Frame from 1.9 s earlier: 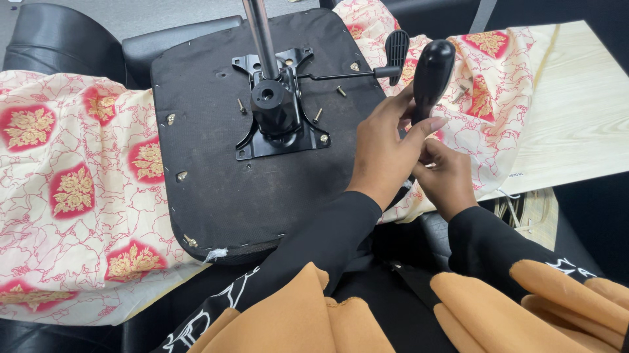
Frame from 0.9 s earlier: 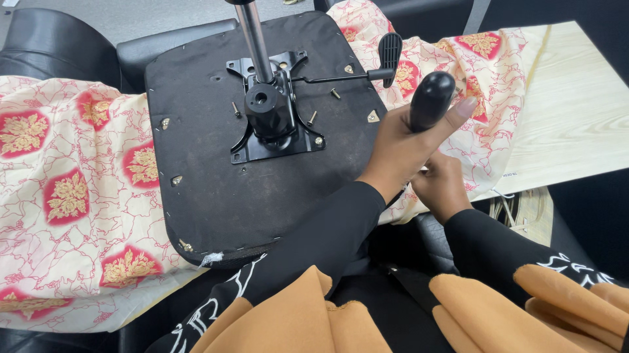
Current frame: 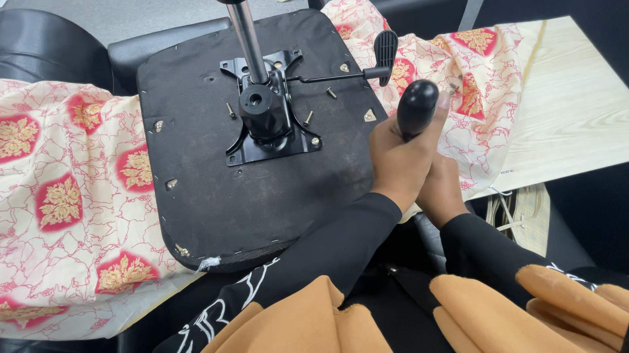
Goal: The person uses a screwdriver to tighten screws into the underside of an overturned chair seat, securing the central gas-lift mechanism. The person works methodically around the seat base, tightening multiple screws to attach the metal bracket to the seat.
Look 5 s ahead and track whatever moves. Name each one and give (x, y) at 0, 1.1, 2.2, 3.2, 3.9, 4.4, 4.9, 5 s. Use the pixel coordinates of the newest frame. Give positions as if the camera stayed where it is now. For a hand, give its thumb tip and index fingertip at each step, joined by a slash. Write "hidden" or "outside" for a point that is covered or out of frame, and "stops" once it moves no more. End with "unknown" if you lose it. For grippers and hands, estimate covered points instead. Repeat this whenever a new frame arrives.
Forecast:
black-handled screwdriver: (413, 123) (396, 103) (416, 100) (431, 87) (436, 90) (444, 93) (452, 98) (450, 97)
left hand: (449, 105)/(439, 131) (438, 89)/(418, 125) (467, 81)/(434, 99) (485, 85)/(447, 95) (473, 94)/(448, 116) (481, 80)/(453, 104) (492, 91)/(460, 110) (486, 90)/(458, 106)

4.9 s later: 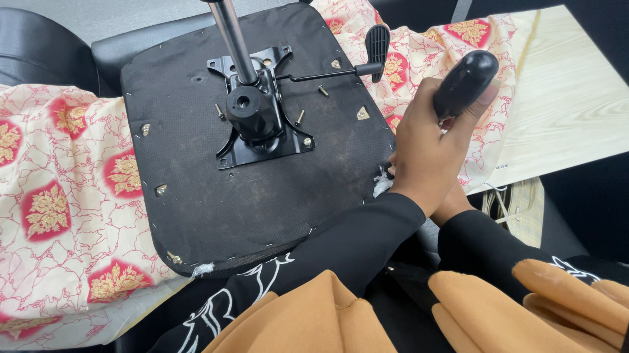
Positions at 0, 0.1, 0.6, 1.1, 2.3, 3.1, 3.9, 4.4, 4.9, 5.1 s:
black-handled screwdriver: (450, 101) (449, 100) (443, 89) (445, 94) (444, 101) (456, 106) (451, 103) (447, 107) (455, 90) (435, 79)
left hand: (494, 99)/(460, 117) (488, 98)/(457, 112) (482, 88)/(450, 72) (476, 96)/(457, 110) (482, 101)/(450, 111) (498, 125)/(458, 140) (498, 110)/(470, 109) (481, 103)/(470, 118) (486, 121)/(463, 124) (473, 102)/(450, 110)

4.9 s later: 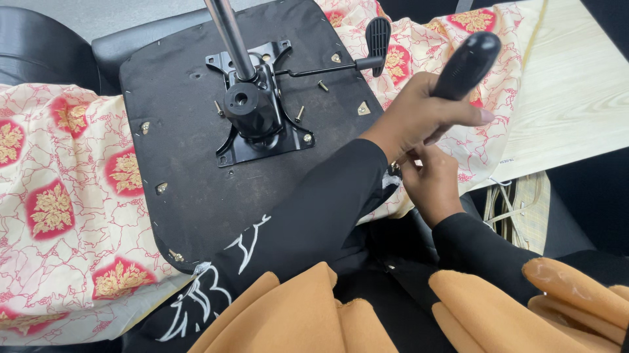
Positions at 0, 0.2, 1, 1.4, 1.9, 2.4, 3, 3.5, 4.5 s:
black-handled screwdriver: (452, 86) (432, 75) (447, 87) (449, 85) (439, 83) (451, 85) (457, 83) (451, 90) (491, 131)
left hand: (483, 117)/(460, 121) (470, 98)/(447, 107) (489, 80)/(467, 111) (492, 107)/(456, 120) (491, 76)/(455, 87) (493, 78)/(483, 84) (498, 112)/(464, 115) (498, 117)/(465, 117) (539, 156)/(512, 152)
right hand: (401, 156)/(406, 150) (397, 154)/(404, 150) (398, 159)/(405, 153) (400, 159)/(404, 150) (397, 160)/(403, 153) (396, 160)/(403, 153) (397, 154)/(403, 147) (396, 159)/(401, 153) (383, 178)/(387, 171)

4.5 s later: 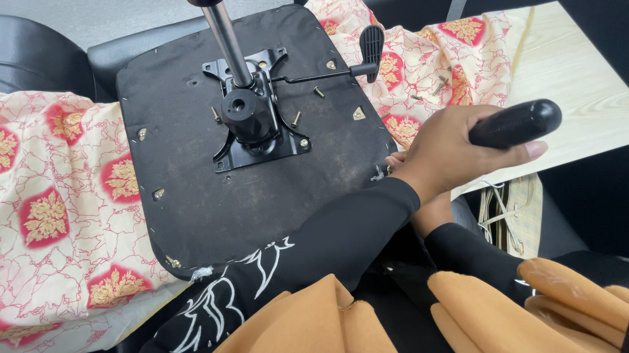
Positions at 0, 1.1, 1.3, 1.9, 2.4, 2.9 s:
black-handled screwdriver: (491, 131) (328, 117) (328, 134) (325, 122) stops
left hand: (540, 155)/(513, 152) (279, 158)/(242, 143) (279, 163)/(220, 136) (280, 138)/(241, 98) (281, 141)/(241, 110) (281, 143)/(238, 113)
right hand: (385, 179)/(389, 172) (356, 155)/(348, 167) (353, 163)/(346, 173) (345, 149)/(341, 161) stops

